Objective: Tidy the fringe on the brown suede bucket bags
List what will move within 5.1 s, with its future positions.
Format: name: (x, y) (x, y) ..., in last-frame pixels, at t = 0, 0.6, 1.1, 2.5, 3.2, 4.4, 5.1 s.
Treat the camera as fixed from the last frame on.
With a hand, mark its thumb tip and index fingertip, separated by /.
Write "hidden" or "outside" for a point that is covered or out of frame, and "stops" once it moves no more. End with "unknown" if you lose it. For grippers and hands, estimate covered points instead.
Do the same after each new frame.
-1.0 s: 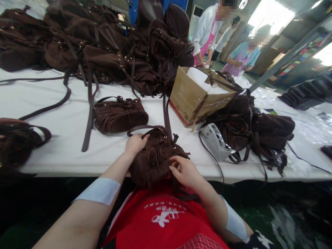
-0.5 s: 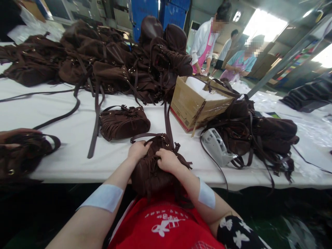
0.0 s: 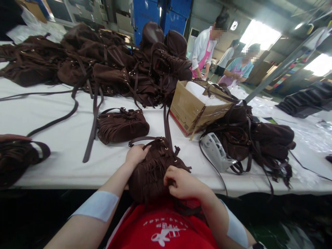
right hand: (171, 186)/(166, 184) (162, 174)/(160, 166) (159, 171)/(158, 173) (158, 169)/(155, 162) (166, 175)/(161, 170) (165, 161)/(164, 158) (167, 179)/(164, 180)

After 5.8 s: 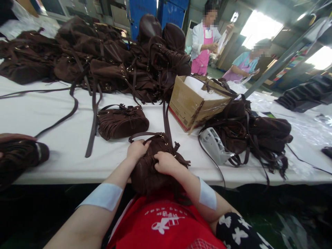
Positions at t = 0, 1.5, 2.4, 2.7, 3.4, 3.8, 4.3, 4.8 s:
right hand: (157, 165)/(155, 163) (171, 172)/(171, 167) (169, 167)/(168, 168) (175, 175)/(170, 174) (163, 164)/(162, 154) (160, 169)/(162, 168) (163, 166)/(163, 160) (165, 169)/(167, 171)

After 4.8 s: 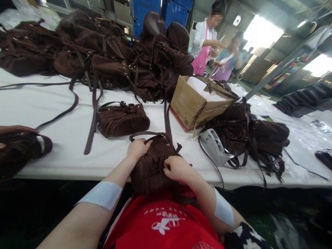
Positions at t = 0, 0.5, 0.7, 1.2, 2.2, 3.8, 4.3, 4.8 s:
right hand: (166, 169)/(167, 170) (161, 176)/(159, 172) (157, 165)/(155, 156) (162, 196)/(157, 192) (150, 181)/(145, 182) unknown

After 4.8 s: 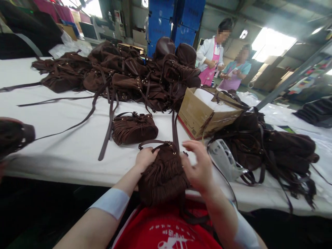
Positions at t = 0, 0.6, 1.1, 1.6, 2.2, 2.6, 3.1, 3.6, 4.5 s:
brown suede fringed bucket bag: (163, 176) (161, 176) (161, 176) (161, 175) (161, 177) (163, 174) (162, 176) (152, 162) (157, 165)
left hand: (159, 149)/(154, 154) (159, 149)/(153, 154) (159, 149)/(153, 154) (159, 149)/(153, 154) (161, 150)/(154, 155) (160, 149)/(153, 154) (161, 150)/(153, 154) (161, 141)/(160, 136) (161, 197)/(161, 199)

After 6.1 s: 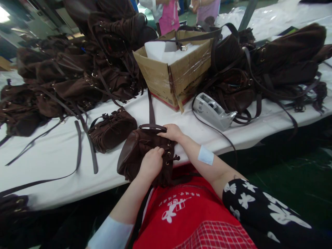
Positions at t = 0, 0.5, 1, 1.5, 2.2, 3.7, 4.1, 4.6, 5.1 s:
left hand: (159, 155)/(163, 155) (158, 172)/(162, 173) (160, 155)/(161, 155) (159, 158)/(161, 158) (159, 172)/(159, 173) (156, 176)/(161, 176) (153, 156)/(157, 155) (152, 179)/(154, 181) (151, 162)/(155, 162)

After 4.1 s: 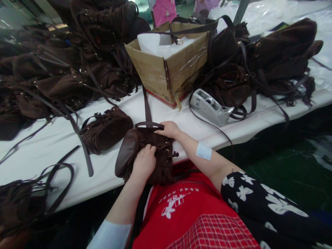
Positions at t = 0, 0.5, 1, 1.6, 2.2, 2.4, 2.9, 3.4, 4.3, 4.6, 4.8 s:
brown suede fringed bucket bag: (144, 154) (145, 154) (145, 155) (144, 155) (147, 145) (149, 128) (147, 128) (150, 145) (150, 147) stops
left hand: (151, 156)/(155, 154) (152, 179)/(154, 181) (150, 162)/(154, 161) (161, 160)/(164, 165) (157, 168)/(159, 170) (154, 164)/(156, 162) (156, 153)/(160, 151) (161, 162)/(168, 158) (171, 163)/(172, 162) (167, 168)/(169, 170) (163, 180)/(166, 183)
right hand: (155, 132)/(160, 130) (154, 132)/(160, 131) (155, 132)/(160, 131) (154, 132)/(160, 131) (159, 122)/(164, 124) (167, 114)/(171, 116) (166, 116)/(170, 117) (155, 130)/(153, 123) (155, 135)/(153, 132) stops

